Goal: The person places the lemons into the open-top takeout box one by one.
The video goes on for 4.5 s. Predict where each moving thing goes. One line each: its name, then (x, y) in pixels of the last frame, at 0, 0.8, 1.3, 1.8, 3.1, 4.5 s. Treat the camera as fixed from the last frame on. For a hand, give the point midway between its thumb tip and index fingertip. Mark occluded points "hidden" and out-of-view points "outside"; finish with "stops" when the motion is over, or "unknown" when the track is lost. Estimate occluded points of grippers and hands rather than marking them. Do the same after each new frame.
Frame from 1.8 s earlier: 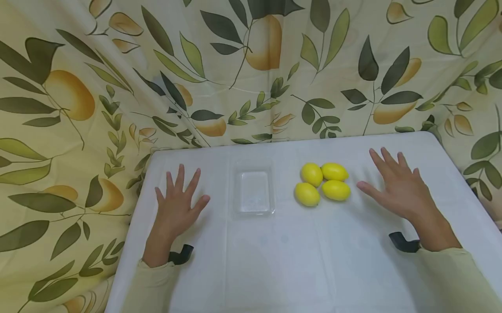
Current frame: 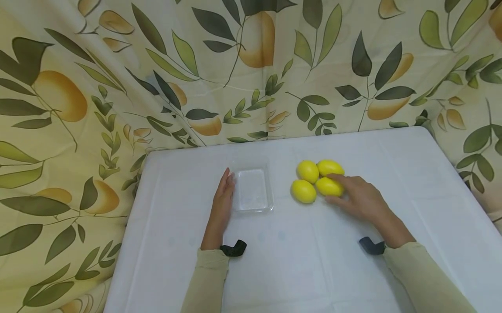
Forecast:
yellow lemon: (329, 187) (331, 183) (313, 174) (294, 172) (252, 167) (244, 170)
right hand: (335, 187) (337, 182) (317, 174) (302, 173) (255, 167) (248, 167)

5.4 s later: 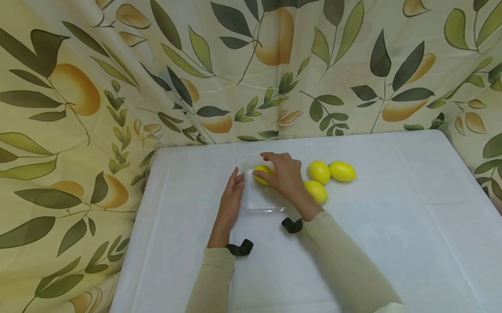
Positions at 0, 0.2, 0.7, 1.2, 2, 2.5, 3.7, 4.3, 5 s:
yellow lemon: (343, 171) (343, 171) (343, 171) (343, 171) (341, 170) (342, 171) (336, 170) (318, 167) (293, 168)
right hand: (266, 163) (276, 160) (319, 154) (351, 161) (346, 166) (346, 169) (340, 166) (323, 165) (297, 167)

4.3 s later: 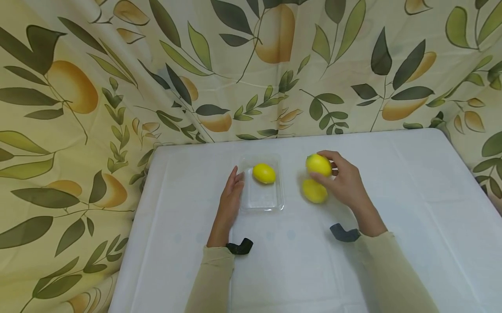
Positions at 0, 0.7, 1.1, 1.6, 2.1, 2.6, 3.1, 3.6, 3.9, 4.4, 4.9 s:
yellow lemon: (318, 166) (294, 167) (284, 169) (271, 178) (271, 185) (270, 188) (269, 188) (268, 188) (267, 189) (267, 190) (263, 189)
right hand: (323, 164) (297, 166) (288, 168) (275, 177) (275, 185) (275, 188) (274, 186) (274, 184) (274, 184) (276, 182) (293, 172)

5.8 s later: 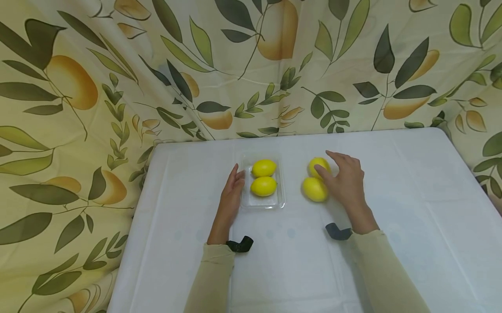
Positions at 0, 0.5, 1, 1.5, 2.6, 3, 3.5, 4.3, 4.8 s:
yellow lemon: (318, 168) (319, 168) (319, 167) (320, 168) (309, 161) (296, 165) (278, 174) (265, 189) (264, 191)
right hand: (330, 160) (328, 162) (327, 163) (328, 163) (316, 158) (302, 163) (284, 172) (271, 187) (270, 193)

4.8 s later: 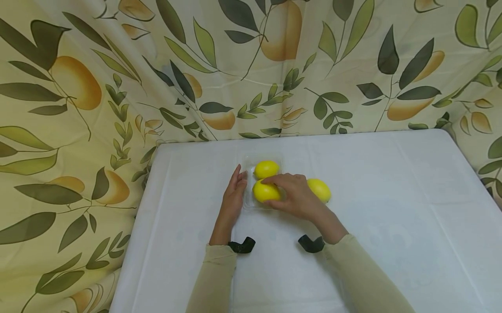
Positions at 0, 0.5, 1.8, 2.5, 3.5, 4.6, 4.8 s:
right hand: (273, 194) (273, 194) (278, 192) (283, 188) (322, 176) (319, 193) (320, 192)

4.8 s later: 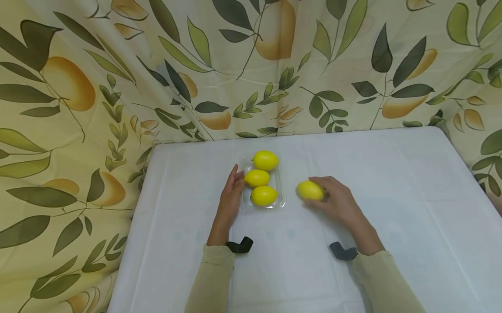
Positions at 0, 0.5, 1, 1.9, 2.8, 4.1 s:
yellow lemon: (311, 191) (307, 188) (303, 182) (284, 174) (271, 175) (270, 176)
right hand: (316, 191) (316, 187) (311, 181) (292, 173) (274, 173) (275, 174)

